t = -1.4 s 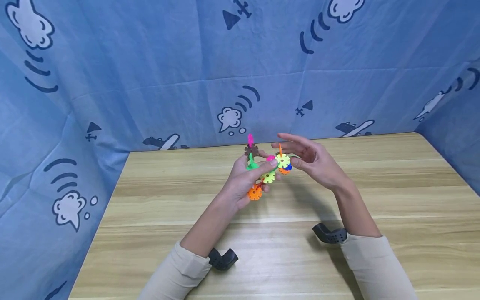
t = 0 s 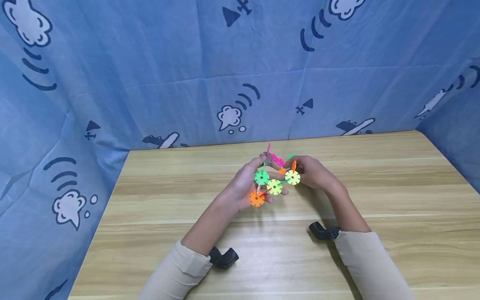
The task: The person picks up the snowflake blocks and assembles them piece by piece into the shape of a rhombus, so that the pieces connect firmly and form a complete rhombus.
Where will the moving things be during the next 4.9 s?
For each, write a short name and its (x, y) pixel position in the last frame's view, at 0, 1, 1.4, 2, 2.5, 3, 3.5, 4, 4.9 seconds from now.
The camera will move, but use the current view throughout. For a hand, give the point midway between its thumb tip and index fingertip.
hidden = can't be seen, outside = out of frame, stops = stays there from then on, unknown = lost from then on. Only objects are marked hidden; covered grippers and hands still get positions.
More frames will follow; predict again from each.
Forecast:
multicolored snowflake block assembly: (270, 181) (272, 184) (274, 186) (274, 188) (275, 190) (274, 191) (273, 190) (275, 189) (277, 185)
left hand: (280, 162) (283, 165) (286, 167) (287, 168) (289, 172) (289, 172) (288, 173) (290, 168) (288, 164)
right hand: (299, 172) (300, 148) (297, 146) (294, 145) (292, 146) (291, 147) (290, 149) (288, 149) (296, 152)

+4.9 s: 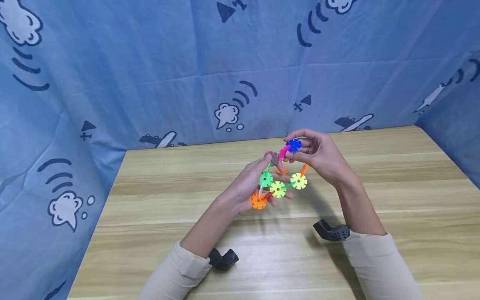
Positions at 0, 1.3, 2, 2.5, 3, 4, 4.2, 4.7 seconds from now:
multicolored snowflake block assembly: (275, 183) (274, 186) (271, 177) (273, 183) (272, 182) (272, 188) (271, 190) (269, 194)
blue snowflake block: (294, 145) (292, 153) (274, 141) (267, 147) (265, 145) (272, 148) (274, 150) (276, 155)
orange snowflake block: (282, 171) (282, 171) (282, 171) hidden hidden (288, 142) (287, 142) (285, 145)
left hand: (286, 162) (289, 165) (282, 154) (281, 153) (282, 151) (289, 159) (291, 160) (292, 164)

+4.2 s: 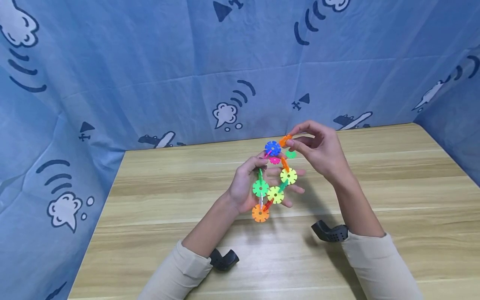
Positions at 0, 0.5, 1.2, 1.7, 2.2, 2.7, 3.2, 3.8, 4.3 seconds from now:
multicolored snowflake block assembly: (269, 189) (268, 193) (269, 190) (265, 182) (259, 176) (256, 176) (258, 179) (260, 184) (262, 187)
blue snowflake block: (272, 149) (274, 154) (271, 151) (261, 144) (255, 141) (252, 140) (256, 142) (261, 148) (267, 151)
orange snowflake block: (284, 141) (283, 144) (277, 141) (265, 134) (259, 131) (256, 131) (260, 133) (266, 139) (272, 142)
pink snowflake block: (275, 160) (275, 160) (275, 160) (278, 163) (280, 166) (281, 168) (285, 160) (284, 140) (284, 135)
left hand: (289, 158) (290, 163) (287, 159) (278, 152) (267, 148) (266, 144) (271, 144) (276, 147) (280, 154)
right hand: (296, 141) (293, 144) (289, 139) (284, 151) (284, 168) (290, 176) (291, 163) (291, 141) (291, 134)

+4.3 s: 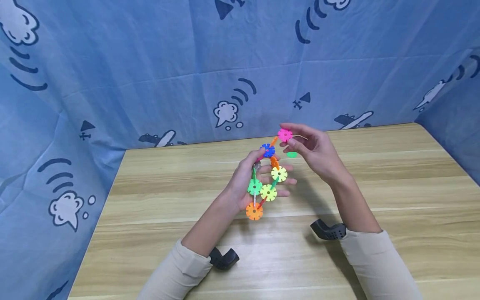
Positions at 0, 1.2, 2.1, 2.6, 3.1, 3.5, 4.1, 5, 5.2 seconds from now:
blue snowflake block: (268, 151) (271, 153) (263, 149) (258, 144) (262, 147) stops
orange snowflake block: (274, 142) (277, 145) (268, 141) (263, 136) (267, 139) stops
pink snowflake block: (285, 135) (283, 140) (273, 135) (268, 130) (272, 133) stops
green snowflake block: (292, 154) (292, 154) (292, 154) (290, 157) (295, 166) (293, 159) (292, 148) (278, 143) (276, 144)
left hand: (281, 154) (287, 151) (278, 147) (272, 143) (282, 153) (284, 154) (286, 157) stops
right hand: (293, 134) (288, 138) (297, 147) (297, 159) (302, 169) (301, 159) (300, 147) (289, 144) (287, 145)

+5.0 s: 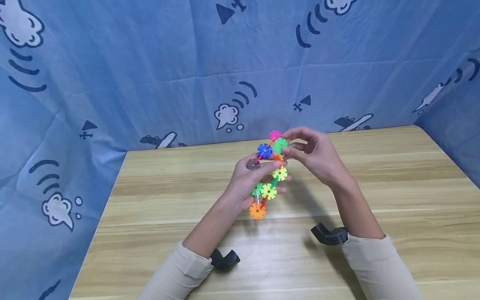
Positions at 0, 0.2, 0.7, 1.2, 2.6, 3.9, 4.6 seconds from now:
multicolored snowflake block assembly: (265, 187) (265, 187) (266, 188) (264, 185) (262, 184) (253, 173) (253, 175)
blue snowflake block: (265, 151) (264, 151) (264, 152) (261, 151) (257, 150) (244, 140) (246, 143)
orange snowflake block: (271, 142) (270, 143) (270, 143) (267, 142) (263, 141) (247, 132) (249, 135)
pink snowflake block: (275, 136) (275, 136) (275, 137) (272, 137) (269, 135) (250, 125) (253, 129)
green snowflake block: (280, 146) (278, 147) (276, 149) (273, 151) (270, 151) (259, 141) (259, 143)
left hand: (289, 158) (289, 158) (289, 159) (287, 157) (283, 155) (258, 141) (260, 142)
right hand: (289, 146) (287, 147) (286, 148) (283, 155) (282, 153) (280, 160) (277, 158)

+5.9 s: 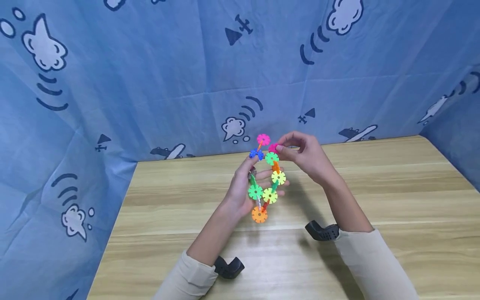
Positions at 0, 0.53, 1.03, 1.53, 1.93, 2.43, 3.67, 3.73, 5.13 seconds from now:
blue snowflake block: (257, 155) (260, 156) (262, 157) (267, 160) (267, 161) (262, 157) (259, 158) (258, 158) (255, 165)
orange snowflake block: (259, 147) (263, 148) (265, 150) (269, 153) (269, 153) (265, 150) (262, 150) (262, 150) (257, 158)
pink snowflake block: (263, 140) (265, 141) (266, 142) (271, 145) (272, 146) (268, 142) (266, 143) (265, 143) (259, 151)
green snowflake block: (271, 158) (275, 160) (277, 162) (281, 166) (281, 166) (277, 163) (274, 164) (274, 164) (266, 165)
pink snowflake block: (274, 148) (272, 148) (272, 149) (276, 152) (277, 153) (273, 150) (270, 153) (269, 153) (262, 157)
left hand: (272, 153) (276, 152) (279, 154) (284, 159) (284, 160) (278, 155) (268, 161) (268, 161) (263, 167)
right hand: (284, 148) (285, 149) (283, 150) (280, 146) (281, 148) (284, 144) (283, 159) (282, 159) (276, 163)

